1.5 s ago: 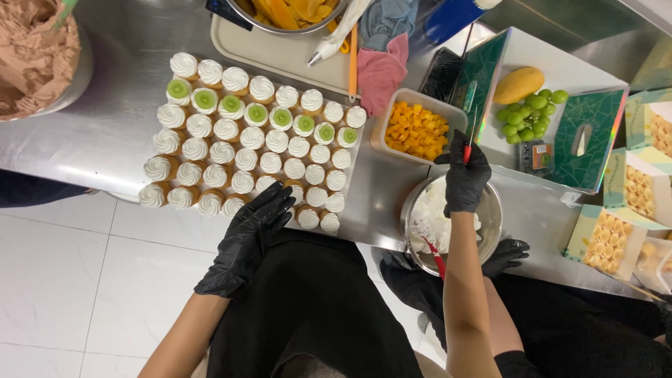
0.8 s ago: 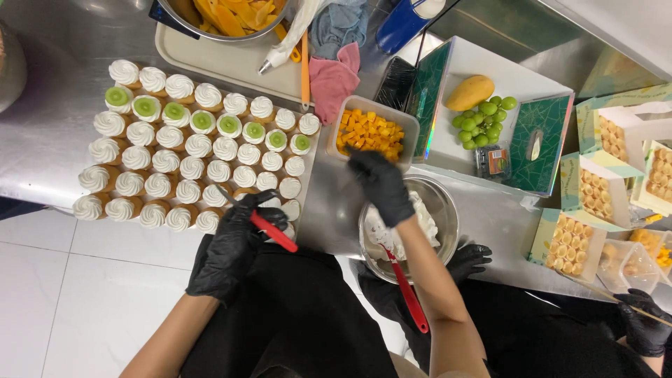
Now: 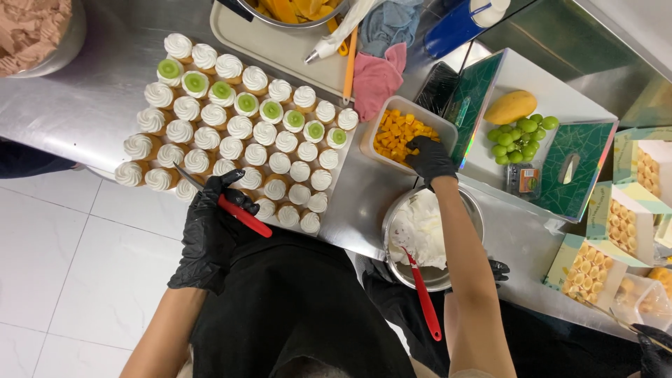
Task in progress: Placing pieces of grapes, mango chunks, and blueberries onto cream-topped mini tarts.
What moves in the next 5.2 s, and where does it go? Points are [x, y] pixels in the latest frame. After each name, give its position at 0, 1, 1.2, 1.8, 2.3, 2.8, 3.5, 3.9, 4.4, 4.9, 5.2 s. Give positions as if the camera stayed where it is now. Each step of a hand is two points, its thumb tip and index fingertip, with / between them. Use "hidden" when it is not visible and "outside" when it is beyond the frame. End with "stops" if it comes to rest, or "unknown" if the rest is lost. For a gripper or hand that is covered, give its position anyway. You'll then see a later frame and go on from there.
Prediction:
red-handled knife: [223, 202] [160, 198] [178, 210] [152, 192] [117, 169] [79, 193] [91, 194] [170, 194] [153, 211] [31, 201] outside
mango chunks: hidden [328, 131] [216, 169] [170, 163] [163, 93] [168, 97] stops
left hand: [219, 178]/[239, 176] [150, 175]/[177, 169] [182, 187]/[195, 179] [167, 172]/[176, 162] [128, 148]/[131, 133] [87, 172]/[94, 157] [101, 169]/[107, 152] [183, 174]/[190, 159] [162, 187]/[169, 172] [34, 177]/[51, 162] outside/[4, 146]
right hand: [407, 158]/[412, 144] [324, 142]/[316, 119] [210, 183]/[194, 159] [170, 182]/[144, 152] [161, 103]/[143, 79] [171, 104]/[148, 82] [441, 133]/[438, 129] [405, 158]/[407, 142] [417, 137]/[416, 129] [389, 72]/[377, 64] [367, 78]/[359, 74]

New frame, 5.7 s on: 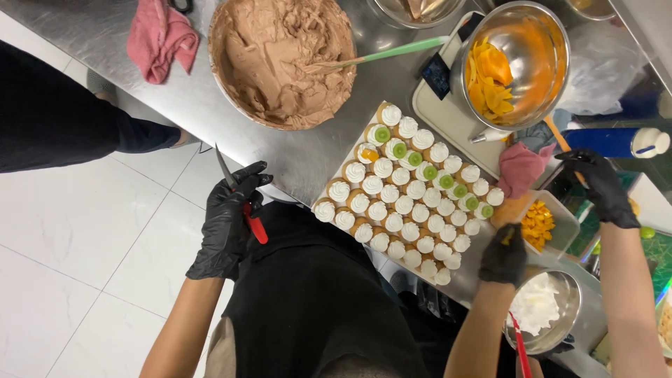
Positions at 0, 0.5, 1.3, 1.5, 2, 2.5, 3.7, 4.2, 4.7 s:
red-handled knife: [240, 196] [258, 195] [263, 200] [266, 199] [269, 200] [269, 202] [316, 219] [325, 241] [324, 240]
mango chunks: [507, 238] [395, 164] [384, 148] [384, 148] [389, 157] [379, 158] stops
left hand: [254, 180]/[262, 167] [272, 181]/[279, 168] [278, 186]/[282, 174] [280, 184]/[285, 173] [284, 186]/[289, 174] [282, 187]/[287, 177] [332, 205]/[333, 193] [340, 225]/[339, 212] [337, 225]/[338, 209]
right hand: [571, 161]/[564, 160] [387, 167]/[388, 153] [385, 156]/[385, 143] [391, 162]/[394, 144] [394, 165]/[391, 155] [397, 157]/[398, 147] [515, 229]/[519, 221] [523, 227]/[529, 222] [516, 226]/[520, 214]

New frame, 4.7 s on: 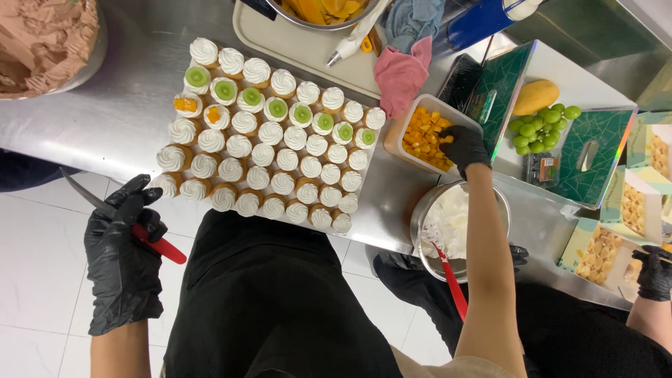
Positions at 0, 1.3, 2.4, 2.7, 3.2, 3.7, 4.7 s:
red-handled knife: [124, 220] [68, 214] [65, 216] [68, 216] [85, 201] [89, 210] [80, 215]
left hand: [137, 200]/[141, 180] [76, 191]/[83, 175] [74, 192]/[80, 177] [78, 192]/[84, 174] [103, 179]/[110, 163] [107, 188]/[111, 171] [94, 189]/[100, 174]
right hand: [440, 148]/[442, 134] [249, 113]/[242, 99] [251, 116]/[241, 102] [265, 117]/[262, 90] [446, 152]/[452, 142] [431, 158]/[436, 146] [428, 144]/[435, 138]

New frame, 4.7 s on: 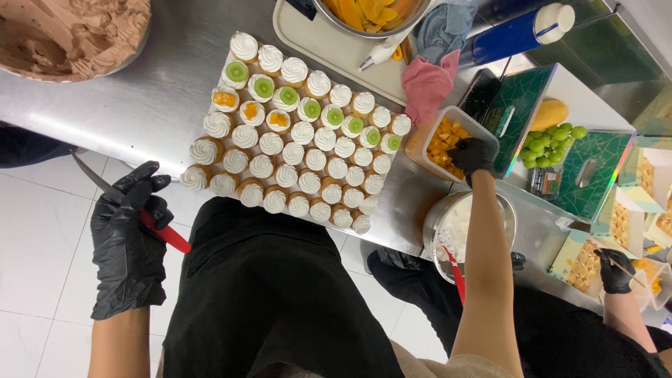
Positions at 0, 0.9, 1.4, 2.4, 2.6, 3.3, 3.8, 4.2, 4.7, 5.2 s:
red-handled knife: [132, 208] [125, 211] [129, 204] [129, 208] [126, 207] [128, 195] [141, 190] [126, 186] [152, 184] [152, 182]
left hand: [147, 183]/[152, 169] [139, 189]/[144, 174] [144, 179]/[147, 167] [141, 185]/[147, 172] [138, 185]/[143, 173] [148, 172]/[150, 155] [112, 165]/[119, 145] [69, 199]/[75, 181] [136, 173]/[139, 151] [176, 163]/[176, 145]
right hand: [448, 153]/[455, 148] [309, 130]/[303, 119] [318, 130]/[310, 118] [310, 137]/[305, 114] [310, 135]/[305, 112] [489, 153]/[492, 147] [449, 171]/[447, 165] [460, 167]/[459, 159] [446, 175]/[450, 162] [419, 160]/[421, 145]

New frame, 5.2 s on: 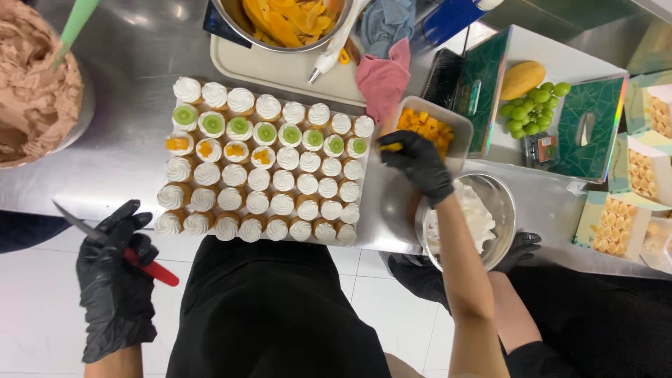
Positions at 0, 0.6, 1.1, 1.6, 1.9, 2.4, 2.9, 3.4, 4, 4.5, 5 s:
red-handled knife: [117, 247] [97, 259] [97, 254] [88, 264] [90, 262] [87, 259] [94, 246] [92, 252] [103, 251] [104, 258] [98, 257]
mango chunks: [392, 147] [336, 151] [289, 155] [287, 163] stops
mango chunks: hidden hidden hidden hidden hidden hidden hidden hidden hidden [445, 138] [317, 164]
left hand: [134, 224]/[134, 207] [112, 235]/[113, 217] [112, 233]/[114, 214] [103, 241]/[105, 223] [105, 240]/[107, 221] [106, 235]/[106, 217] [69, 235]/[69, 213] [49, 264]/[49, 244] [74, 258]/[72, 236] [120, 240]/[116, 220] [115, 233]/[115, 215]
right hand: [384, 160]/[382, 145] [293, 165]/[284, 156] [306, 169]/[294, 155] [292, 172]/[281, 157] [288, 173]/[277, 149] [291, 172]/[280, 149] [410, 164]/[417, 154] [408, 164]/[408, 150] [406, 156]/[410, 146] [430, 148]/[429, 136] [313, 168]/[308, 156]

